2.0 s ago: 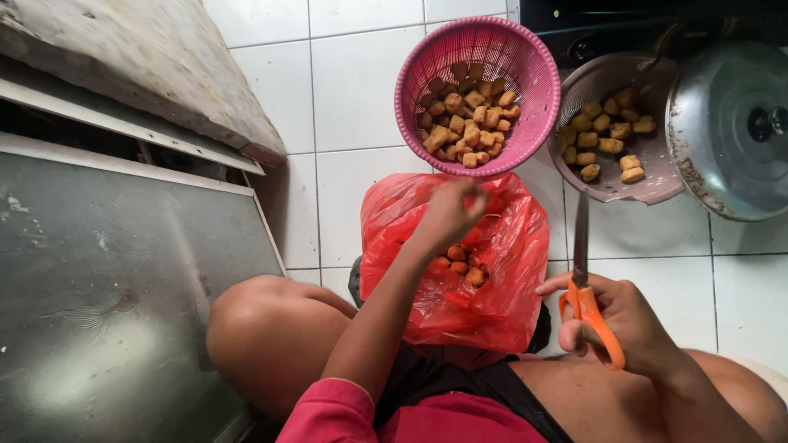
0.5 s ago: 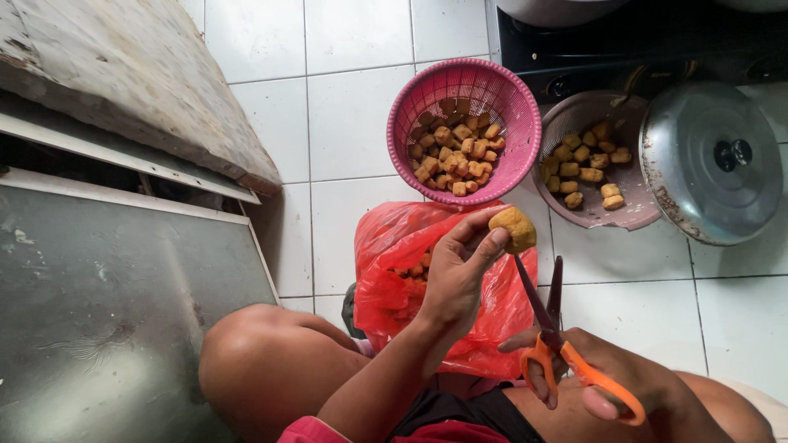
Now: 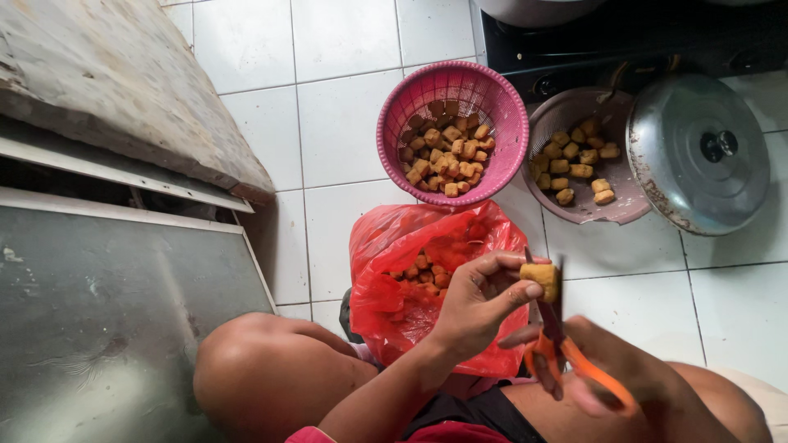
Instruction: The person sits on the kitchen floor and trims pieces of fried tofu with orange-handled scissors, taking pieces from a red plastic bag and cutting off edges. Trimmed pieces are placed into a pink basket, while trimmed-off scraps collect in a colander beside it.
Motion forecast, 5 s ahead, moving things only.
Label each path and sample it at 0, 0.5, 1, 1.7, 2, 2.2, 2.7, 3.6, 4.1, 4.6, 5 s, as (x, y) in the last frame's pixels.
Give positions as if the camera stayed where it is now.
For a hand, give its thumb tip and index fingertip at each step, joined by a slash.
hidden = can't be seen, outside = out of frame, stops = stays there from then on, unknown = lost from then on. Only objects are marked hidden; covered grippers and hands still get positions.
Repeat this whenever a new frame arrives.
orange-handled scissors: (553, 329) (543, 306) (545, 299) (509, 332) (532, 315) (535, 310) (536, 309) (549, 320) (553, 290) (547, 289) (551, 271)
fried tofu piece: (539, 281) (530, 273) (521, 265) (584, 185) stops
fried tofu piece: hidden hidden hidden hidden hidden hidden hidden (516, 214) (548, 253) (533, 250) (513, 240)
left hand: (533, 287)/(535, 266) (536, 285)/(529, 256) (509, 259)/(507, 253) (496, 225)/(500, 234) (452, 281)/(436, 255) (463, 291)/(453, 267) (456, 270)/(452, 261) (498, 214)/(507, 195) (538, 258)/(535, 236) (540, 266)/(524, 243) (497, 244)/(501, 239)
right hand: (567, 385)/(513, 348) (534, 354)/(517, 321) (537, 339)/(512, 304) (515, 389)/(491, 336) (529, 361)/(512, 309) (533, 365)/(510, 301) (529, 359)/(512, 301) (584, 379)/(508, 326) (546, 339)/(526, 314) (527, 327)/(522, 299) (527, 312)/(523, 291)

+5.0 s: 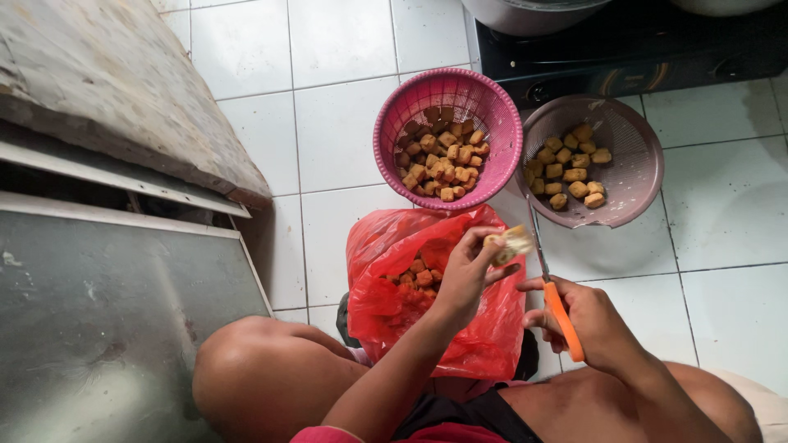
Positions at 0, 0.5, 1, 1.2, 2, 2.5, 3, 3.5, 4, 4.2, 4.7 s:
orange-handled scissors: (545, 274) (534, 331) (505, 330) (503, 328) (544, 304) (547, 328) (575, 298) (541, 303) (556, 292) (611, 257) (619, 273)
red plastic bag: (435, 292) (435, 292) (435, 292) (435, 292) (435, 292) (435, 292) (435, 292) (445, 285) (450, 285) (463, 282) (460, 283)
fried tofu piece: (508, 244) (605, 157) hidden hidden hidden hidden hidden hidden hidden hidden hidden
fried tofu piece: hidden hidden hidden hidden (480, 209) (511, 225) (471, 184) hidden hidden hidden hidden
left hand: (493, 248)/(496, 243) (506, 205)/(505, 208) (458, 287)/(444, 268) (457, 290)/(446, 270) (475, 215)/(482, 210) (497, 227)/(507, 226) (473, 205)/(464, 193) (536, 338)/(533, 332) (568, 318)/(560, 312) (534, 331)/(515, 338) (541, 289)/(532, 276)
right hand: (523, 315)/(519, 294) (536, 392)/(500, 340) (505, 386)/(480, 334) (504, 385)/(484, 334) (538, 359)/(509, 305) (569, 395)/(501, 333) (559, 350)/(531, 310) (526, 351)/(546, 305) (588, 327)/(584, 294) (626, 300)/(637, 267) (624, 323)/(631, 279)

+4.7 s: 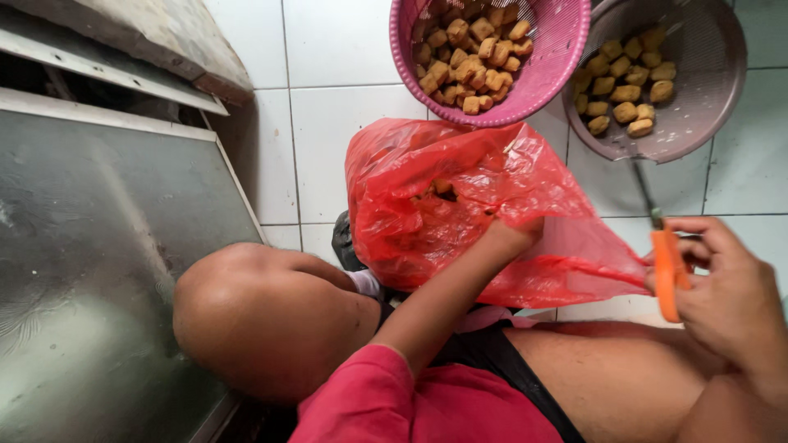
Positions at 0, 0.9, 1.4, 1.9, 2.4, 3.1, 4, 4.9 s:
orange-handled scissors: (656, 219) (668, 162) (703, 168) (682, 211) (604, 270) (586, 230) (479, 314) (568, 212)
red plastic bag: (470, 212) (460, 207) (462, 218) (462, 218) (462, 218) (462, 218) (462, 218) (453, 214)
fried tofu piece: hidden hidden (639, 200) (622, 141) (570, 117) (590, 169) (607, 111) hidden
left hand: (555, 224)/(546, 208) (559, 235)/(570, 231) (613, 213)/(680, 139) (597, 135)/(618, 127) (539, 112)/(573, 103) (594, 195)/(586, 154) (582, 144)/(568, 112) (512, 313)/(503, 305)
right hand: (648, 272)/(668, 226) (681, 214)/(701, 177) (637, 222)/(684, 176) (644, 276)/(623, 211) (597, 404)/(497, 306) (562, 280)/(560, 220) (504, 363)/(484, 311) (558, 255)/(601, 228)

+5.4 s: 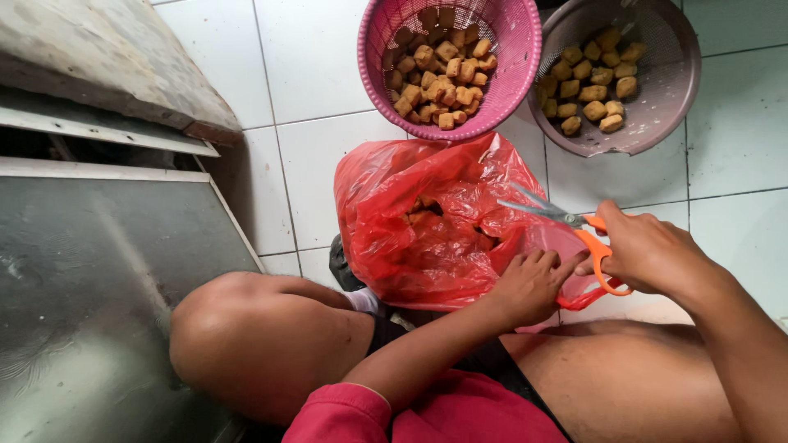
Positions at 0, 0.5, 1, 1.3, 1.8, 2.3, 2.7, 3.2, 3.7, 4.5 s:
orange-handled scissors: (574, 220) (622, 234) (611, 253) (610, 257) (590, 263) (607, 254) (601, 257) (675, 178) (590, 247) (594, 251)
fried tofu piece: hidden hidden hidden hidden hidden hidden hidden hidden (517, 130) (576, 193)
left hand: (553, 297)/(577, 253) (524, 273)/(537, 258) (518, 278)/(527, 281) (508, 274)/(510, 276) (515, 272)/(521, 253) (469, 302)/(461, 273) (451, 258)/(438, 243) (516, 247)/(517, 245) (513, 137)/(525, 112) (569, 206)/(573, 192)
right hand: (596, 269)/(617, 233) (648, 271)/(646, 255) (646, 283)/(638, 265) (641, 284)/(633, 268) (641, 294)/(621, 266) (653, 287)/(632, 263) (651, 290)/(627, 262) (688, 223)/(687, 178) (588, 303)/(586, 286) (603, 325)/(560, 279)

